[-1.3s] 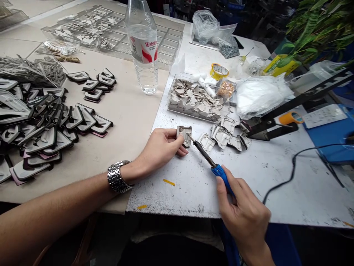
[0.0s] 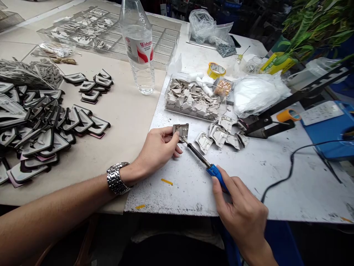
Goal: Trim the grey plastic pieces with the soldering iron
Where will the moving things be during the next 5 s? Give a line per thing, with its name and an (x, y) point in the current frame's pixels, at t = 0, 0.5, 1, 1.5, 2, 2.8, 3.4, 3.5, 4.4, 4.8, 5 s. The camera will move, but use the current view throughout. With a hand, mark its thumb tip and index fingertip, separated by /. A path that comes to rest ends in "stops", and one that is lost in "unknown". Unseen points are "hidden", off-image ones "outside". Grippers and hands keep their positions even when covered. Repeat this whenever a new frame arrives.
blue-handled soldering iron: (212, 169) (211, 169) (212, 170) (212, 170) (217, 169) (294, 93) outside outside outside outside outside
grey plastic piece with dark rim: (181, 132) (180, 132) (179, 131) (179, 131) (178, 128) (210, 129) hidden hidden hidden hidden hidden
left hand: (186, 132)/(184, 141) (185, 132)/(183, 142) (182, 132)/(182, 141) (181, 133)/(182, 142) (182, 129)/(180, 138) (224, 131)/(218, 120) (217, 135)/(207, 117) (217, 138)/(205, 118) (218, 140)/(207, 120) stops
right hand: (216, 179)/(219, 165) (215, 179)/(218, 166) (215, 179)/(219, 165) (215, 179)/(218, 166) (221, 181)/(224, 167) (315, 97)/(278, 101) outside outside outside outside outside

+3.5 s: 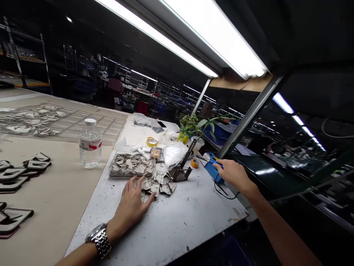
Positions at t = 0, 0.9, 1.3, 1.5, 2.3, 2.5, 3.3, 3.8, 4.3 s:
blue-handled soldering iron: (213, 161) (207, 159) (204, 156) (204, 157) (205, 160) stops
bunch of grey plastic pieces: (160, 184) (160, 184) (160, 184) (160, 184) (160, 184) (160, 184) (156, 183) (155, 188) (154, 191)
left hand: (153, 190)/(144, 177) (153, 192)/(146, 178) (154, 193)/(146, 179) (154, 192)/(146, 178) (155, 192)/(147, 178) (155, 192)/(147, 179) (156, 197)/(151, 178) (154, 199)/(152, 180) (156, 205)/(154, 176)
right hand: (217, 165)/(217, 164) (207, 159)/(210, 162) (205, 156)/(207, 159) (205, 158)/(208, 161) (204, 164)/(207, 162) (204, 168)/(206, 163) (150, 191)/(159, 170) (150, 193)/(155, 178) (151, 198)/(150, 180)

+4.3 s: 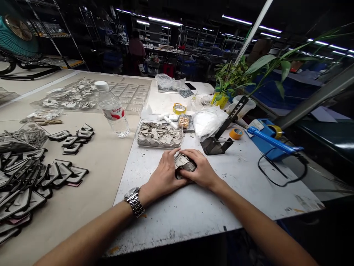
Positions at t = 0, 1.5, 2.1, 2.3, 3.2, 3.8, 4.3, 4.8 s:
bunch of grey plastic pieces: (184, 163) (185, 167) (185, 166) (185, 167) (187, 169) (185, 166) (188, 162) (202, 155)
left hand: (186, 178)/(182, 149) (179, 176)/(186, 153) (183, 172)/(188, 151) (184, 171)/(188, 151) (187, 173)/(187, 154) (188, 171)/(183, 152) (189, 170)/(184, 147) (199, 178)/(191, 150)
right hand: (181, 170)/(178, 153) (183, 174)/(183, 159) (181, 177)/(182, 154) (183, 173)/(183, 154) (181, 173)/(181, 158) (176, 177)/(178, 158) (179, 167)/(181, 157) (193, 151)/(195, 150)

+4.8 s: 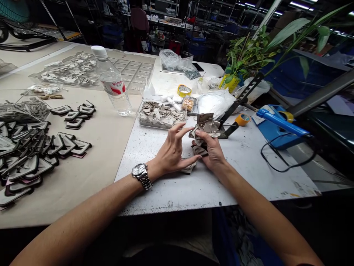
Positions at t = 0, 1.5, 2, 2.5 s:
bunch of grey plastic pieces: (205, 133) hidden (261, 255) hidden

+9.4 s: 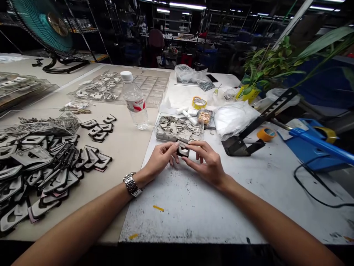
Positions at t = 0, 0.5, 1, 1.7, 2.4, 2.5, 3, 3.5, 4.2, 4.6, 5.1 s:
black-rimmed grey plastic frame: (183, 150) (184, 153) (188, 151) (186, 156) (170, 151) (169, 149) (170, 148) (177, 150) (181, 159) stops
small grey plastic insert: hidden hidden hidden hidden hidden (186, 120) (181, 122) (186, 145) (184, 154) stops
left hand: (181, 143)/(181, 153) (186, 148)/(183, 156) (181, 152)/(182, 141) (178, 158)/(187, 153) (178, 146)/(174, 156) (176, 144)/(173, 153) (174, 142)/(173, 149) (180, 146)/(178, 153) (180, 152)/(184, 158) (182, 152)/(187, 157) (182, 155)/(181, 162)
right hand: (185, 158)/(185, 148) (188, 153)/(188, 154) (192, 148)/(193, 154) (192, 152)/(190, 160) (179, 124)/(179, 125) (183, 122)/(183, 123) (180, 120)/(180, 123) (186, 148)/(186, 144) (186, 155)/(185, 155) (186, 156)/(185, 155) (185, 158)/(186, 158)

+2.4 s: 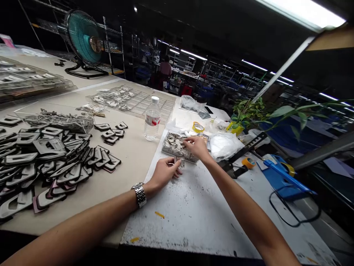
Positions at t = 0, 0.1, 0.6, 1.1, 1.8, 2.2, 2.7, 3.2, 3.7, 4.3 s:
black-rimmed grey plastic frame: (176, 163) (176, 161) (176, 160) (182, 163) (186, 170) (186, 172) (186, 171) (188, 169) stops
small grey plastic insert: hidden (190, 139) (186, 140) (192, 159) (189, 166) stops
left hand: (184, 159)/(179, 168) (182, 157)/(178, 165) (180, 155)/(178, 162) (186, 160)/(183, 166) (186, 165)/(188, 170) (188, 164)/(190, 170) (187, 167)/(185, 174) (192, 170)/(189, 172) stops
right hand: (184, 141)/(184, 142) (188, 140)/(187, 142) (185, 138)/(184, 141) (192, 162)/(191, 159) (192, 167)/(189, 168) (192, 168)/(189, 168) (190, 169)/(190, 170) (190, 169)/(195, 167) (192, 169)/(196, 163) (191, 169)/(192, 164)

